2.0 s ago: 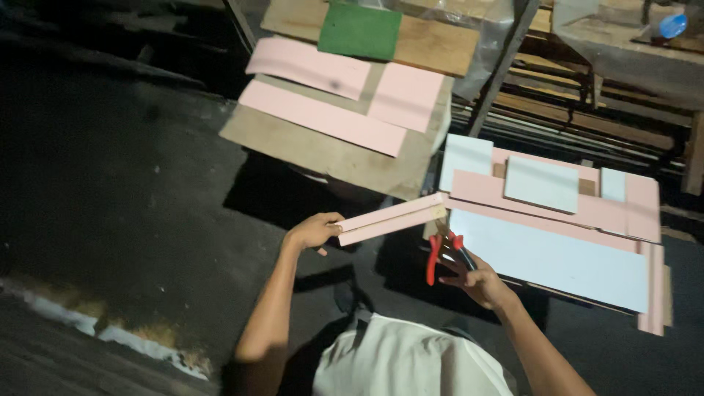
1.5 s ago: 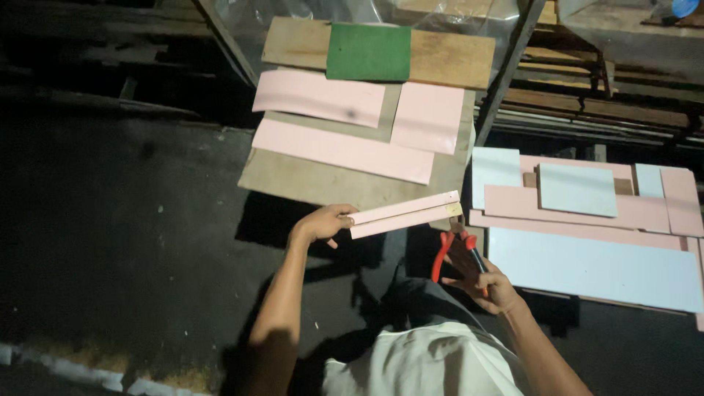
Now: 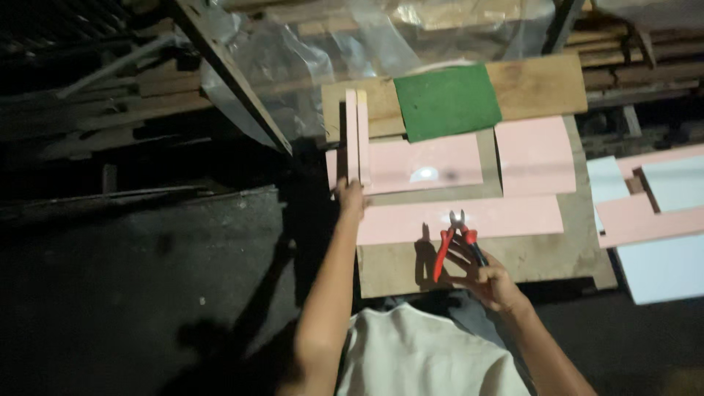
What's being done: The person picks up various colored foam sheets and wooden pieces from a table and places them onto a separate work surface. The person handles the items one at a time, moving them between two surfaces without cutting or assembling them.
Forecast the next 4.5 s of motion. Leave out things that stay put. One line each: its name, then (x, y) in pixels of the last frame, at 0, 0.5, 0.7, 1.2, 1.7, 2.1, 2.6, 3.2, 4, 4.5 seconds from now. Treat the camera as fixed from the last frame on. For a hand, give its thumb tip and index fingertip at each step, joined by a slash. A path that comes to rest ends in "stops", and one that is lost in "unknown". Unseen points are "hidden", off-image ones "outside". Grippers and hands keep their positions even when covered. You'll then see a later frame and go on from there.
red-handled cutting pliers: (458, 238) (447, 240) (455, 236) (580, 247) outside outside outside outside outside outside
pink grooved wooden strip: (357, 137) (352, 117) (356, 120) (407, 115) stops
left hand: (357, 179)/(349, 174) (354, 162)/(349, 160) (363, 168)/(351, 166) (551, 260)/(538, 250) outside (699, 260)/(681, 256) (678, 255)/(660, 250) outside outside outside
right hand: (481, 280)/(454, 236) (470, 286)/(445, 241) (479, 281)/(450, 237) (620, 310)/(582, 247) outside outside outside outside outside outside

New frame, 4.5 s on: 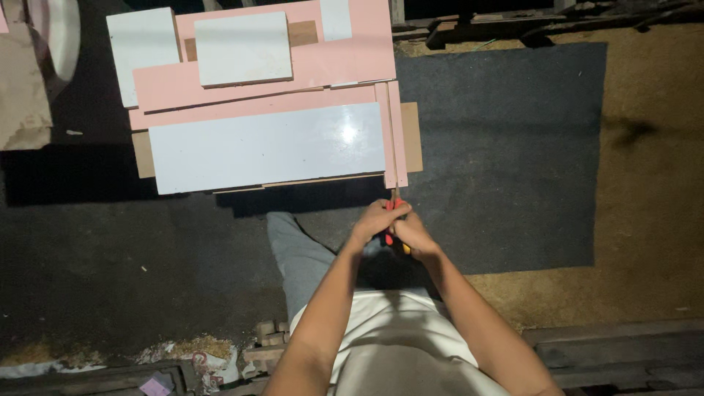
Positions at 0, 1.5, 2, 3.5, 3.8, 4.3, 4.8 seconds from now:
red-handled cutting pliers: (395, 209) (430, 222) (343, 179) (136, 150) (60, 157) (59, 148) (97, 140)
pink grooved wooden strip: (392, 133) (357, 172) (236, 188) outside outside outside outside
left hand: (408, 208)/(401, 217) (341, 170)/(341, 160) (166, 186)/(194, 173) outside outside outside outside
right hand: (390, 222)/(387, 213) (436, 244)/(425, 208) (344, 202)/(348, 152) (131, 183)/(147, 153) (48, 191)/(69, 159) (55, 181)/(57, 125) (82, 170)/(110, 122)

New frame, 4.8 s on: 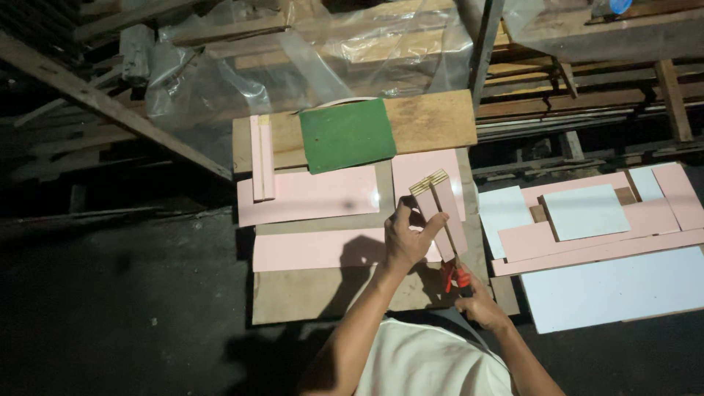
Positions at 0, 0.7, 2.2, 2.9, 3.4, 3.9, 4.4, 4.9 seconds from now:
red-handled cutting pliers: (459, 278) (479, 228) (486, 204) (481, 239) (476, 248) (477, 236) (482, 229) (479, 213)
pink grooved wooden strip: (441, 215) (443, 197) (467, 163) (454, 202) (443, 215) (446, 202) (458, 194) (457, 178)
left hand: (445, 216)/(425, 205) (434, 180)/(420, 171) (457, 184)/(447, 160) (439, 190)/(425, 175) (432, 192)/(419, 188) (439, 199)/(423, 160) (453, 209)/(438, 154) (453, 225)/(433, 189)
right hand: (459, 305)/(459, 261) (459, 243)/(467, 228) (469, 225)/(464, 199) (465, 261)/(457, 238) (456, 272)/(448, 245) (459, 260)/(450, 229) (467, 251)/(455, 228) (461, 230)/(463, 217)

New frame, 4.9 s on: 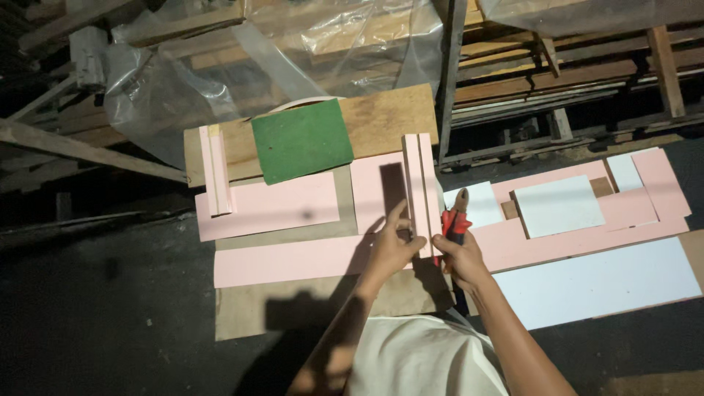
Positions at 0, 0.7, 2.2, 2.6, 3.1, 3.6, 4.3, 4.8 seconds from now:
red-handled cutting pliers: (455, 221) (462, 216) (457, 236) (453, 284) (506, 339) (613, 376) (649, 333) (660, 309)
pink grooved wooden strip: (422, 196) (408, 144) (436, 138) stops
left hand: (423, 240)/(404, 200) (405, 181)/(400, 162) (401, 221)/(406, 203) (394, 271)/(394, 246) (420, 304)/(414, 279) (487, 328)/(479, 312) (470, 279)/(466, 275) (485, 291)/(479, 288)
right hand: (436, 240)/(440, 225) (446, 227)/(452, 221) (442, 249)/(446, 238) (448, 307)/(435, 286) (503, 365)/(488, 325) outside/(591, 366) (661, 365)/(629, 331) (676, 333)/(662, 324)

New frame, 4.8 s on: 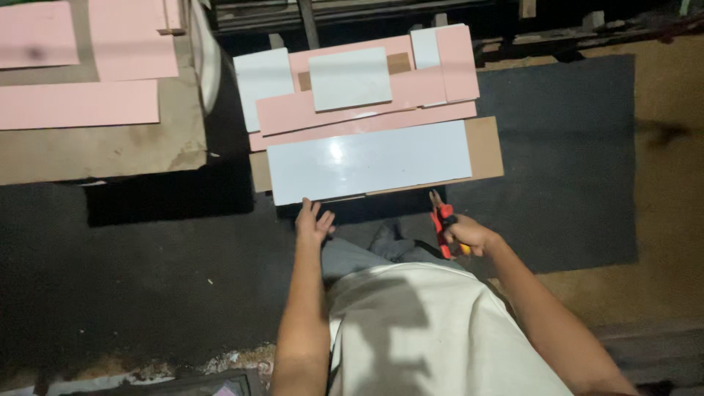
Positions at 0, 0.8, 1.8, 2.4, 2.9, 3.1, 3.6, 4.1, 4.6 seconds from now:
red-handled cutting pliers: (442, 218) (435, 215) (452, 209) (442, 211) (390, 215) (378, 218) (386, 190) (364, 182) (237, 196)
long white laminated board: (370, 162) (381, 169) (405, 160) (377, 162) (275, 167) (261, 169) (278, 133) (252, 127) (160, 152)
left hand: (305, 199)/(312, 202) (315, 198)/(317, 198) (315, 215)/(318, 210) (206, 213)/(249, 198) (110, 222)/(126, 201) (104, 219)/(119, 208) (112, 194)/(120, 189) (92, 198)/(104, 195) (56, 189)/(77, 187)
right hand: (449, 239)/(442, 233) (442, 237)/(433, 229) (441, 230)/(452, 200) (436, 243)/(435, 201) (381, 247)/(381, 205) (369, 249)/(369, 207) (376, 224)/(382, 184) (350, 213)/(358, 173) (222, 221)/(228, 181)

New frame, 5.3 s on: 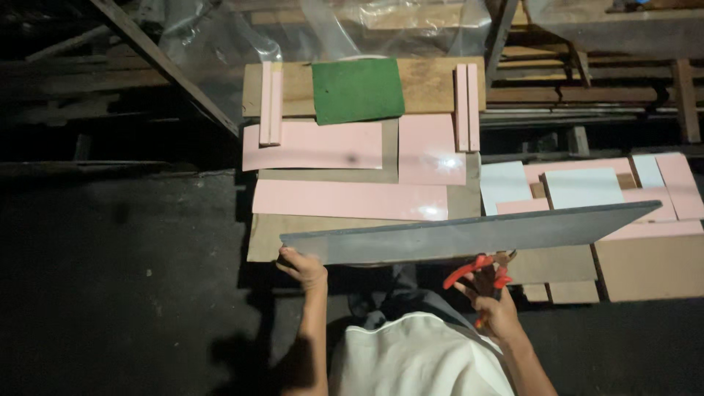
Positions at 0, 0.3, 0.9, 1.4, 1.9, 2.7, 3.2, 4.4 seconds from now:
red-handled cutting pliers: (489, 272) (484, 260) (437, 245) (414, 234) (393, 223) (385, 246) (384, 244) (387, 254)
long white laminated board: (462, 236) (458, 229) (456, 215) (386, 219) (385, 195) (369, 202) (366, 202) (356, 201)
left hand: (283, 248)/(286, 247) (279, 246)/(283, 236) (246, 205)/(283, 211) (192, 189)/(242, 183) (229, 200)/(254, 189) (261, 196)/(262, 199) (266, 198)/(263, 203) (264, 190)/(261, 205)
right hand: (478, 305)/(481, 264) (477, 293)/(475, 254) (434, 235)/(442, 217) (414, 203)/(406, 197) (393, 217)/(388, 218) (386, 231)/(382, 240) (381, 228)/(379, 236) (379, 248)/(377, 246)

